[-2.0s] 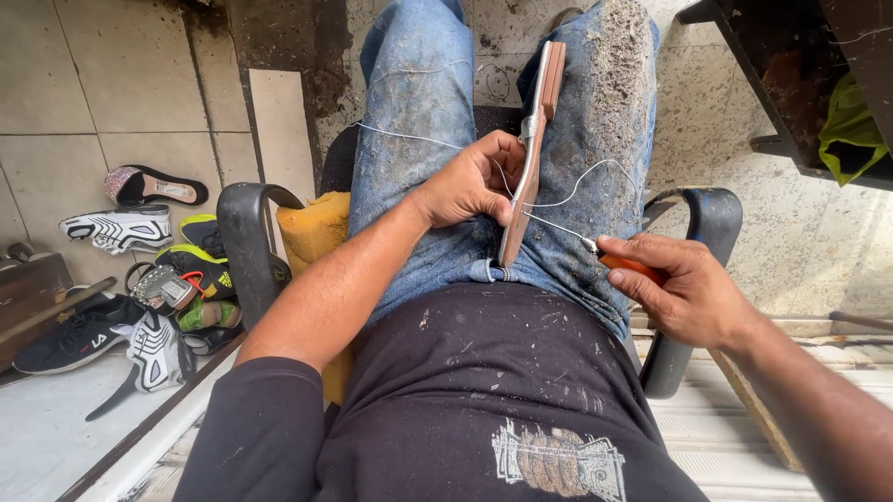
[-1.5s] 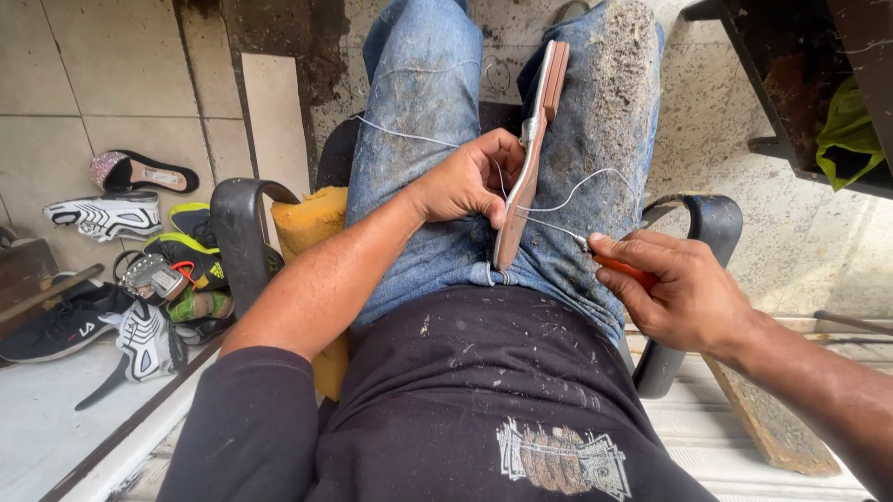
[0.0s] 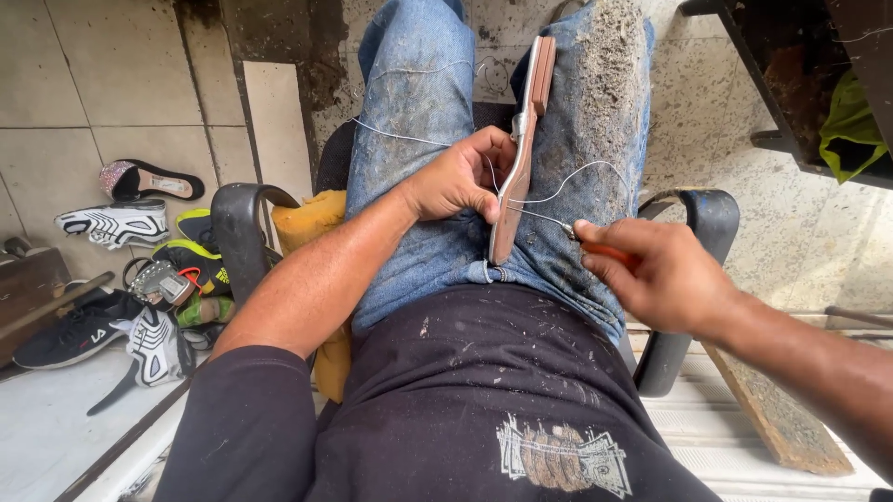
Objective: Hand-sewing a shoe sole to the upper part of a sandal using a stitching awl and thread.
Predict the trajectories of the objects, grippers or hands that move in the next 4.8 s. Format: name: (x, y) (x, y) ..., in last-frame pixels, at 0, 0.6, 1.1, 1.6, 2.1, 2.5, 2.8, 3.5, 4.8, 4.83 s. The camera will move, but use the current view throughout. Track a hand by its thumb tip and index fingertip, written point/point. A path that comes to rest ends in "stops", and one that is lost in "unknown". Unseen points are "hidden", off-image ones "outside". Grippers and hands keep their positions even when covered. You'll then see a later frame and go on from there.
orange-handled stitching awl: (594, 245) (590, 250) (599, 254) (574, 242) (575, 225) (616, 237) (619, 240) (616, 237) hidden hidden
white sewing thread: (530, 201) (529, 203) (532, 207) (515, 205) (490, 194) (493, 182) (477, 191) (476, 198) (516, 203) (516, 202)
left hand: (504, 218)/(513, 158) (506, 222)/(514, 159) (522, 237)/(507, 203) (505, 235)/(491, 198) (531, 236)/(512, 202) (546, 240)/(525, 202) (426, 204)/(418, 177) (401, 162)/(404, 176) (518, 229)/(515, 209) (519, 227)/(515, 210)
right hand: (591, 260)/(582, 244) (579, 261)/(571, 240) (594, 266)/(582, 240) (572, 258)/(560, 237) (550, 242)/(551, 218) (553, 209)/(555, 206) (558, 206)/(558, 209) (557, 207)/(558, 209) (546, 220)/(542, 212) (544, 221)/(543, 214)

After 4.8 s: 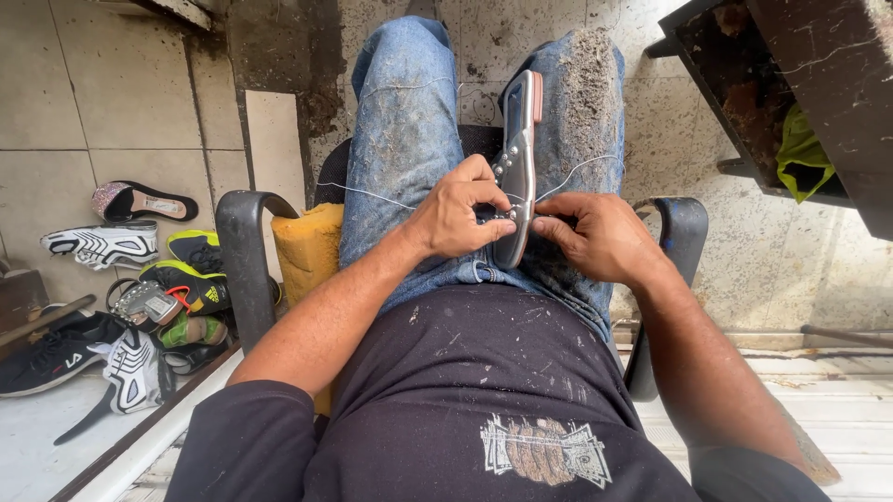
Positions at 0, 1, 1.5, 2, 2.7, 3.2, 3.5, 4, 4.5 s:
silver studded sandal with brown sole: (518, 167) (515, 167) (503, 160) (497, 168) (504, 160) (506, 161) (517, 165) stops
orange-handled stitching awl: hidden (610, 245) (617, 282) (612, 275) (568, 259) (562, 254) (591, 264) (581, 245) (580, 246)
white sewing thread: (509, 198) (513, 196) (518, 185) (485, 181) (527, 191) stops
left hand: (512, 225)/(508, 210) (524, 237)/(496, 213) (516, 229)/(480, 208) (352, 120)/(304, 77) (496, 219)/(490, 160) (499, 222)/(493, 160) (503, 217)/(512, 178) (500, 212)/(511, 176) (514, 226)/(515, 179)
right hand: (535, 218)/(533, 213) (524, 217)/(557, 225) (589, 243)/(621, 253) (611, 273)/(602, 225) (565, 275)/(560, 237) (559, 270)/(551, 232) (590, 279)/(576, 245) (582, 263)/(570, 239) (566, 256)/(564, 231)

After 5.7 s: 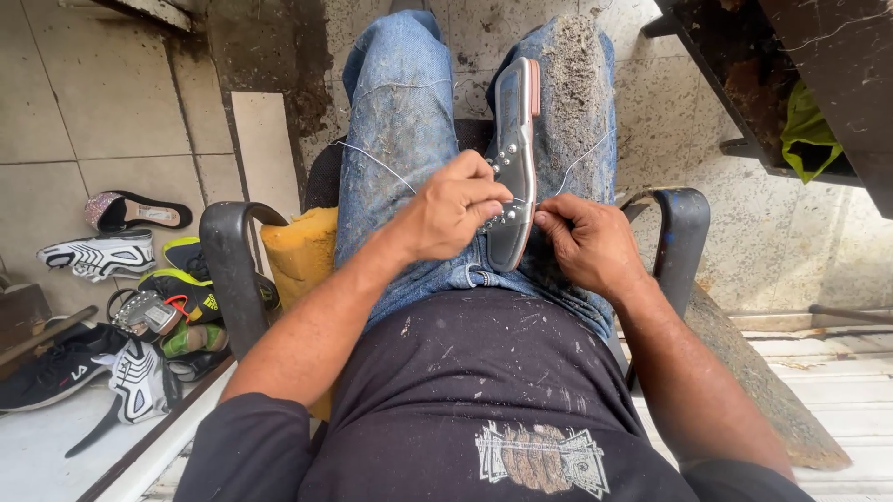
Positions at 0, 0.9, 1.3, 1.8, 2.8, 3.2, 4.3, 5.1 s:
silver studded sandal with brown sole: (513, 165) (518, 170) (517, 171) (514, 165) (479, 167) (478, 170) (473, 170) (481, 165)
orange-handled stitching awl: (593, 238) hidden hidden (613, 260) (683, 253) (581, 272) (570, 273) (611, 286)
white sewing thread: (509, 198) (512, 205) (513, 205) (540, 209) (513, 198) (514, 198) (511, 216) (507, 197)
left hand: (500, 198)/(511, 200) (512, 225)/(512, 225) (513, 225)/(509, 218) (524, 250)/(505, 212) (498, 242)/(488, 187) (504, 243)/(492, 175) (504, 248)/(491, 189) (502, 243)/(495, 173)
right hand: (539, 210)/(537, 211) (532, 230)/(538, 222) (526, 226)/(550, 233) (514, 223)/(555, 238) (573, 216)/(638, 230) (534, 213)/(550, 180) (551, 232)/(575, 210) (522, 215)/(525, 218)

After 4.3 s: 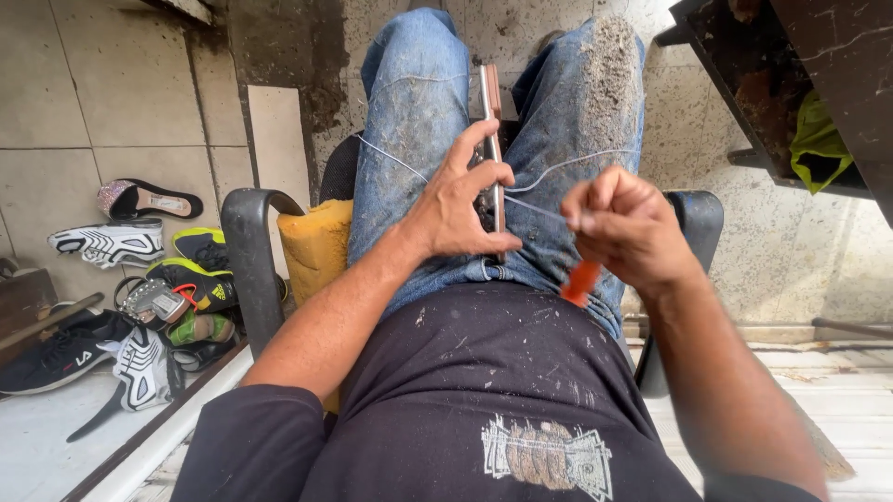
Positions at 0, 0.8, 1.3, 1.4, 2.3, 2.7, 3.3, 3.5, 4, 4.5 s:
silver studded sandal with brown sole: (494, 163) (502, 159) (500, 169) (500, 169) (500, 169) (507, 170) (519, 160) stops
orange-handled stitching awl: (589, 265) (629, 279) (654, 288) (636, 280) (670, 269) (616, 273) (581, 263) (577, 263) (576, 266) (579, 270)
white sewing thread: (533, 206) (531, 190) (520, 172) (513, 171) (498, 174) (545, 197) stops
left hand: (522, 241)/(511, 182) (520, 236)/(515, 167) (366, 167)/(343, 149) (279, 157)/(249, 140) (312, 173)/(249, 133) (515, 201)/(507, 154) (482, 199)/(494, 165) (484, 204)/(494, 167) (490, 208)/(499, 169) (499, 212)/(506, 169)
right hand: (571, 224)/(595, 203) (540, 209)/(542, 213) (634, 251)/(646, 284) (630, 250)/(631, 275) (701, 197)/(713, 180) (603, 300)/(608, 256) (583, 289)/(582, 250) (580, 288)/(577, 250) (578, 293)/(576, 256) (582, 294)/(579, 258)

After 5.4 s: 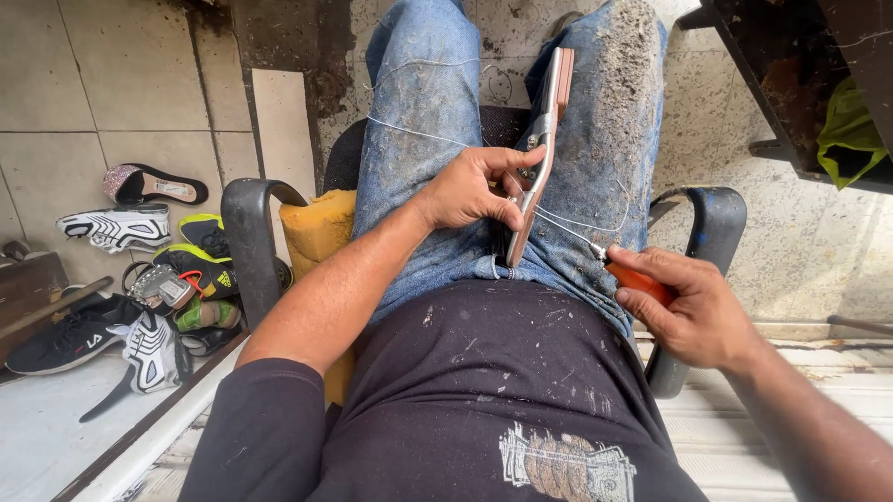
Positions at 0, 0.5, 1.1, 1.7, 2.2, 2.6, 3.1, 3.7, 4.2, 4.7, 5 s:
orange-handled stitching awl: (619, 268) (606, 258) (606, 250) (604, 248) (603, 245) (600, 248) (594, 227) (638, 234) (644, 243) stops
white sewing thread: (547, 213) (547, 213) (547, 213) (547, 213) (547, 213) (547, 213) (510, 164) (531, 193) (549, 182) (555, 186) (576, 185)
left hand: (522, 227)/(541, 154) (518, 226)/(538, 157) (519, 220)/(537, 155) (518, 221)/(537, 154) (519, 219)/(538, 155) (516, 219)/(535, 153) (543, 236)/(538, 142) (568, 231)/(545, 145) (561, 234)/(546, 161) (448, 140)/(454, 152) (518, 143)/(526, 156)
right hand: (619, 295)/(609, 254) (614, 280)/(595, 245) (606, 270)/(592, 235) (605, 269)/(589, 235) (603, 266)/(588, 232) (601, 265)/(584, 232) (569, 244)/(575, 207) (575, 205)/(583, 206) stops

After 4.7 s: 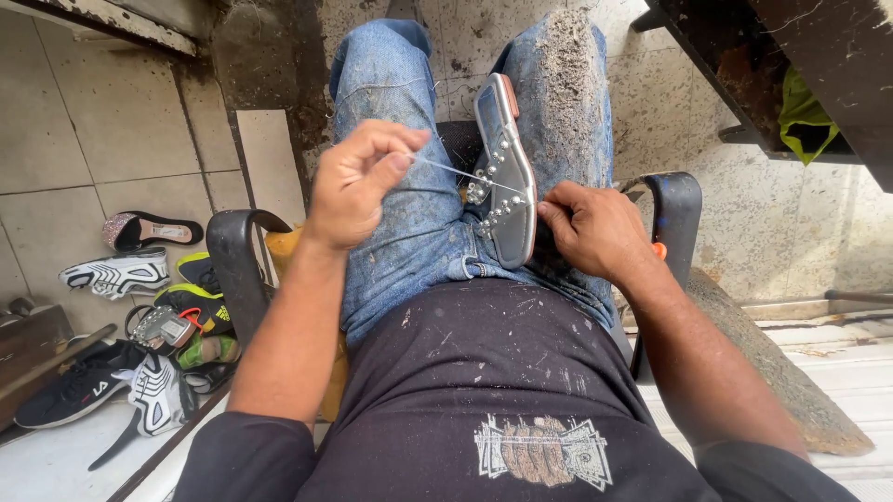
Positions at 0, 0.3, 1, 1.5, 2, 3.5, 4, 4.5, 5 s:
silver studded sandal with brown sole: (507, 170) (506, 167) (507, 169) (502, 173) (486, 173) (465, 182) (469, 179) (467, 177) (471, 187)
orange-handled stitching awl: (607, 230) (608, 227) (611, 234) (587, 227) (648, 209) (548, 270) stops
white sewing thread: (453, 170) (483, 176) (437, 190) (428, 197) (427, 183) (497, 177) (497, 201) (499, 196) (530, 179)
left hand: (407, 152)/(414, 163) (476, 150)/(485, 161) (520, 209)/(521, 202) (517, 240)/(499, 213) (520, 232)/(481, 208) (473, 206)/(453, 162) (491, 219)/(468, 167) (502, 227)/(472, 165) (524, 184)/(520, 181)
right hand: (545, 206)/(547, 207) (545, 206)/(547, 208) (543, 208)/(548, 210) (530, 216)/(533, 211) (510, 220)/(579, 220) (527, 161)/(545, 150) (521, 232)/(527, 204) (516, 206)/(507, 168) (542, 182)/(543, 169)

